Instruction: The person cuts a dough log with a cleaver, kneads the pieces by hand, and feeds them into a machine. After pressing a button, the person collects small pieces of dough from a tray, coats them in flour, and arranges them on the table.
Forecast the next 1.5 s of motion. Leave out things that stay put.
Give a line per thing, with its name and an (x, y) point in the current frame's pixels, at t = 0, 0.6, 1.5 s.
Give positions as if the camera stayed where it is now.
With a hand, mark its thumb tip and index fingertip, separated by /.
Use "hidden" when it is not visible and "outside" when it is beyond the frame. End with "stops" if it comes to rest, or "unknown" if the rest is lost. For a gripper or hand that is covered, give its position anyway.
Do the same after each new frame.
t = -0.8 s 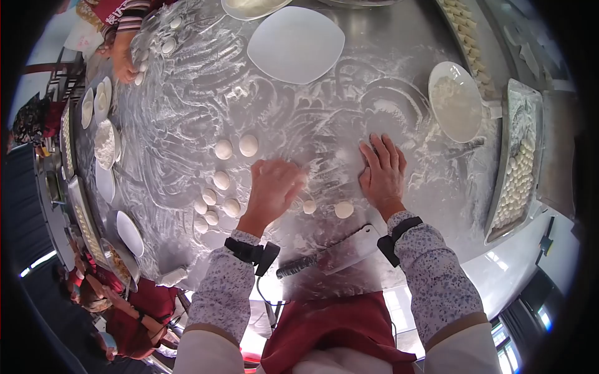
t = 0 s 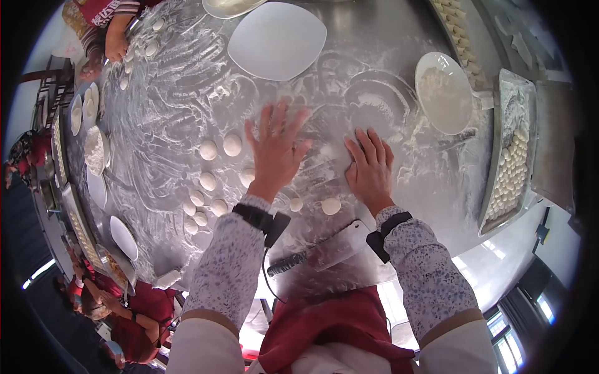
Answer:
left hand: (311, 142)/(304, 113) (329, 193)/(333, 165) (209, 224)/(179, 215)

